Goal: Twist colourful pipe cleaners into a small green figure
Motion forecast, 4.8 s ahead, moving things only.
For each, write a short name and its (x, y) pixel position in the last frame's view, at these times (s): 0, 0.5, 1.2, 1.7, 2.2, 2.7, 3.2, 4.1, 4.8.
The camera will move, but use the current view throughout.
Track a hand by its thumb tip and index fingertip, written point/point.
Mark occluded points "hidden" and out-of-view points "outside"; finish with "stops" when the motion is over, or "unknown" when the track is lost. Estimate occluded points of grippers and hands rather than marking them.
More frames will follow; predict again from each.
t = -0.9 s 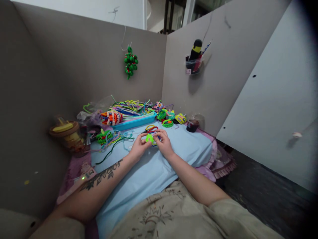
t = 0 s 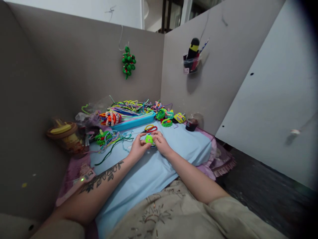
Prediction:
left hand: (151, 143)/(146, 135) (148, 140)/(145, 132) (150, 141)/(147, 139) (148, 139)/(148, 141) (150, 142)/(149, 139) (149, 141)/(146, 136) (151, 142)/(147, 136) (149, 141)/(146, 136) (148, 140)/(144, 136)

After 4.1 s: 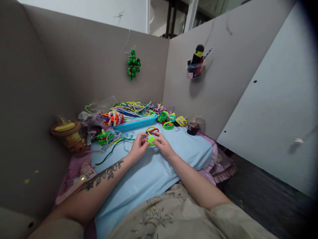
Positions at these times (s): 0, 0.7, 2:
left hand: (151, 142)/(148, 137) (151, 141)/(146, 138) (146, 137)/(142, 136)

